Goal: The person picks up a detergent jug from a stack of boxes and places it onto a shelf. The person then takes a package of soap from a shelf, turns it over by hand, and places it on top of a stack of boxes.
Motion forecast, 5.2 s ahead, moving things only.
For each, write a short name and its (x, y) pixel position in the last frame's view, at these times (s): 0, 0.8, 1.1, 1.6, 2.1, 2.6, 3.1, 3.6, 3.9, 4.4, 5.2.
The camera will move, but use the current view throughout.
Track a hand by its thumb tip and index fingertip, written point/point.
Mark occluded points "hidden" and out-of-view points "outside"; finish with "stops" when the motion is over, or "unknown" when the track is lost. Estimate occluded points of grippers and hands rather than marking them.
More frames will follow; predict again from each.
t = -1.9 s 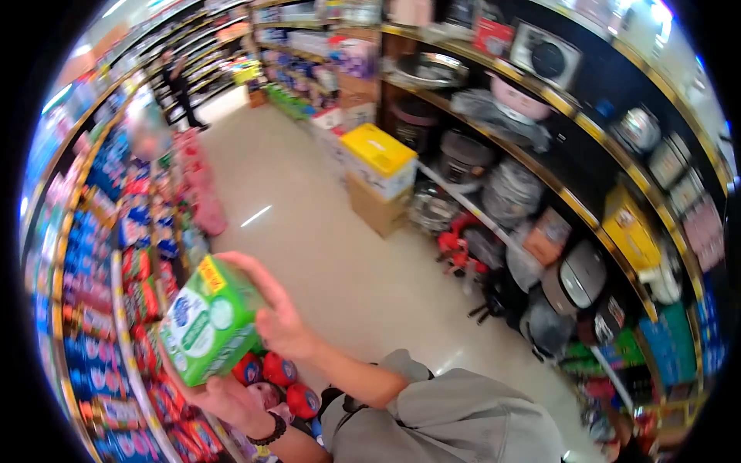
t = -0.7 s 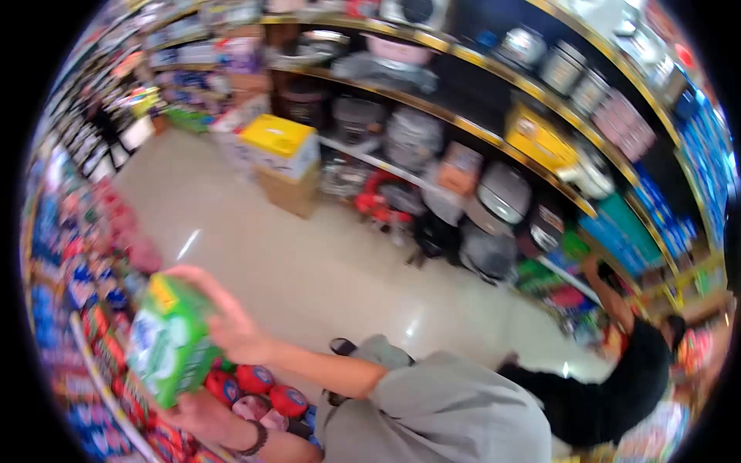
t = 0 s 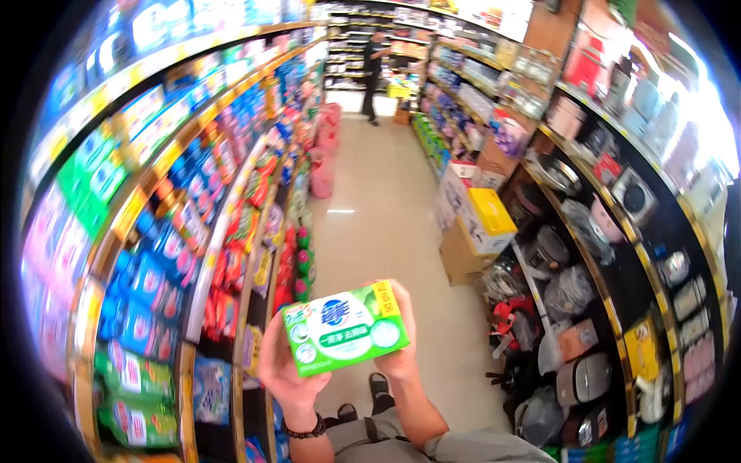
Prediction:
green soap package: (345, 328) outside hidden hidden hidden hidden hidden hidden hidden hidden hidden
right hand: (401, 359)/(382, 277) outside unknown

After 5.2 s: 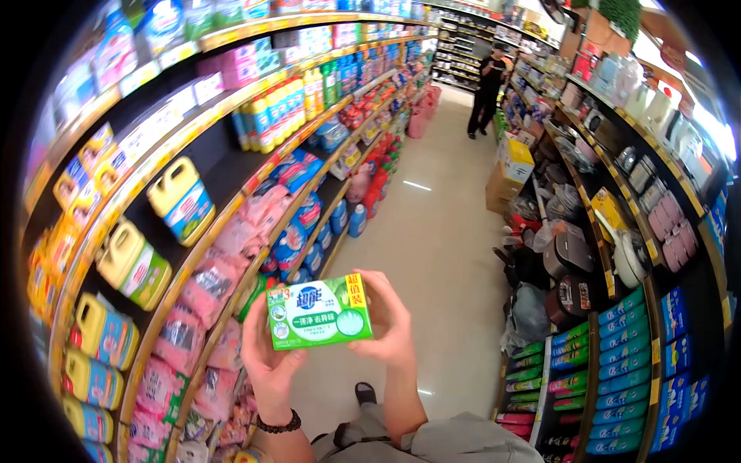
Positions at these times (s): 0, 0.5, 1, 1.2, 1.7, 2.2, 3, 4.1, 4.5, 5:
green soap package: (320, 311) outside hidden hidden hidden hidden hidden hidden hidden hidden
left hand: (307, 350)/(263, 294) outside unknown
right hand: (344, 349)/(357, 273) outside/(180, 437) unknown

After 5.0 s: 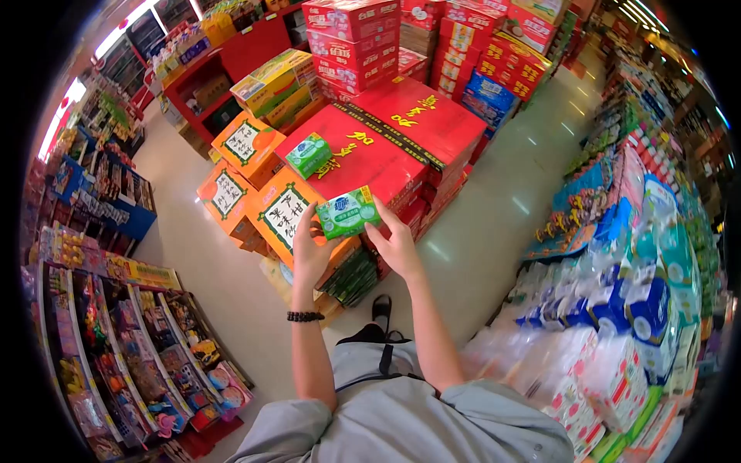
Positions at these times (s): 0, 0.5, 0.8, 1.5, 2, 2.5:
green soap package: (348, 213) (322, 169) (320, 165) (319, 159) (315, 159) (294, 141)
green soap package: (308, 155) (308, 155) (308, 155) (308, 155) (299, 149) (282, 134)
left hand: (341, 238)/(317, 203) (321, 186)/(292, 174) (322, 180)/(288, 164) (327, 170)/(292, 155) (325, 168)/(292, 159) (303, 151)/(277, 141)
right hand: (369, 227)/(375, 197) (344, 180)/(345, 157) (338, 171)/(331, 142) (340, 164)/(325, 140) (332, 162)/(319, 139) (310, 142)/(297, 125)

